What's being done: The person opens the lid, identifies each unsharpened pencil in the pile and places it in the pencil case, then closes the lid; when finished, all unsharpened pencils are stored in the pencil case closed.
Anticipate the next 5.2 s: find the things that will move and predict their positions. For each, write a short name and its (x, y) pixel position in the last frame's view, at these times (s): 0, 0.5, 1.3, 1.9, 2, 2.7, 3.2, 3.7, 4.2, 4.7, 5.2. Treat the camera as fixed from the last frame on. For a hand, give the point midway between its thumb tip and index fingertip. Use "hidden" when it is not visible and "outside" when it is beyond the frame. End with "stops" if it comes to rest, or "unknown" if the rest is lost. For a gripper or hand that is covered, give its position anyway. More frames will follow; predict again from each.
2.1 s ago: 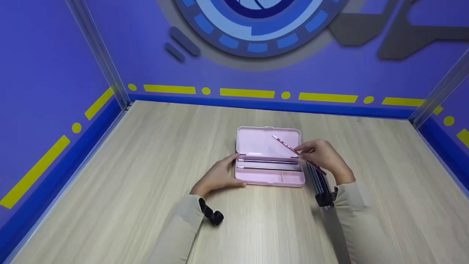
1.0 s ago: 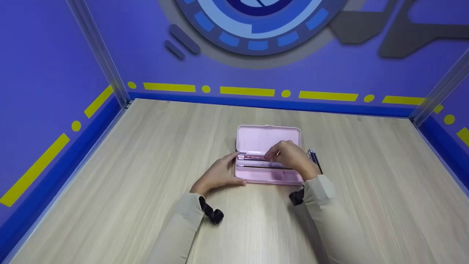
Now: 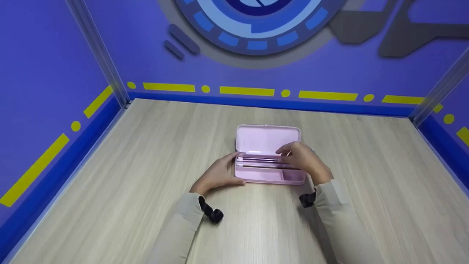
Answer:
dark unsharpened pencil with silver lettering: hidden (324, 177) (324, 177) (327, 176) (327, 176) (327, 171) (321, 159) (307, 150) (291, 147) (275, 151) (268, 165)
right hand: (282, 160) (305, 158) (324, 173) (325, 173) (325, 173) (325, 167) (320, 157) (307, 150) (289, 149) (276, 154) (273, 159)

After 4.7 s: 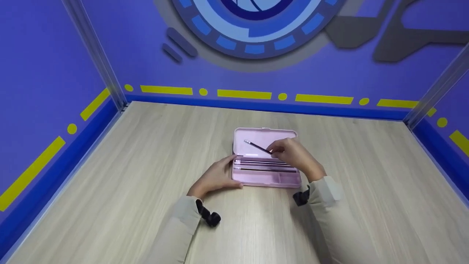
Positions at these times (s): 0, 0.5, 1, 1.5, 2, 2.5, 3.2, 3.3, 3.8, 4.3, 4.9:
dark unsharpened pencil with silver lettering: (273, 154) (265, 168) stops
dark navy unsharpened pencil: hidden hidden hidden (319, 181) (319, 181) (320, 178) (321, 177) (321, 177) (320, 166) (302, 153) (272, 156)
right hand: (273, 157) (270, 162) (290, 160) (315, 165) (318, 175) (319, 176) (320, 174) (321, 175) (319, 164) (303, 154) (273, 159)

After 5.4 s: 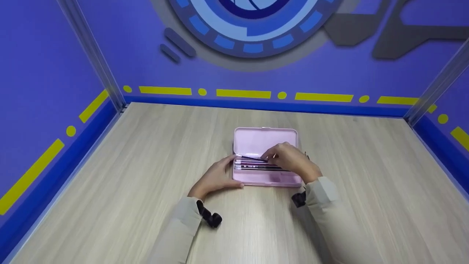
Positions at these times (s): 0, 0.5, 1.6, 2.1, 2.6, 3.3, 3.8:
pink pencil case: (267, 157) (267, 157) (267, 157) (267, 157) (267, 158) (267, 168) (265, 170)
right hand: (268, 163) (271, 164) (278, 135) (271, 134) (274, 137) (279, 159) (275, 176)

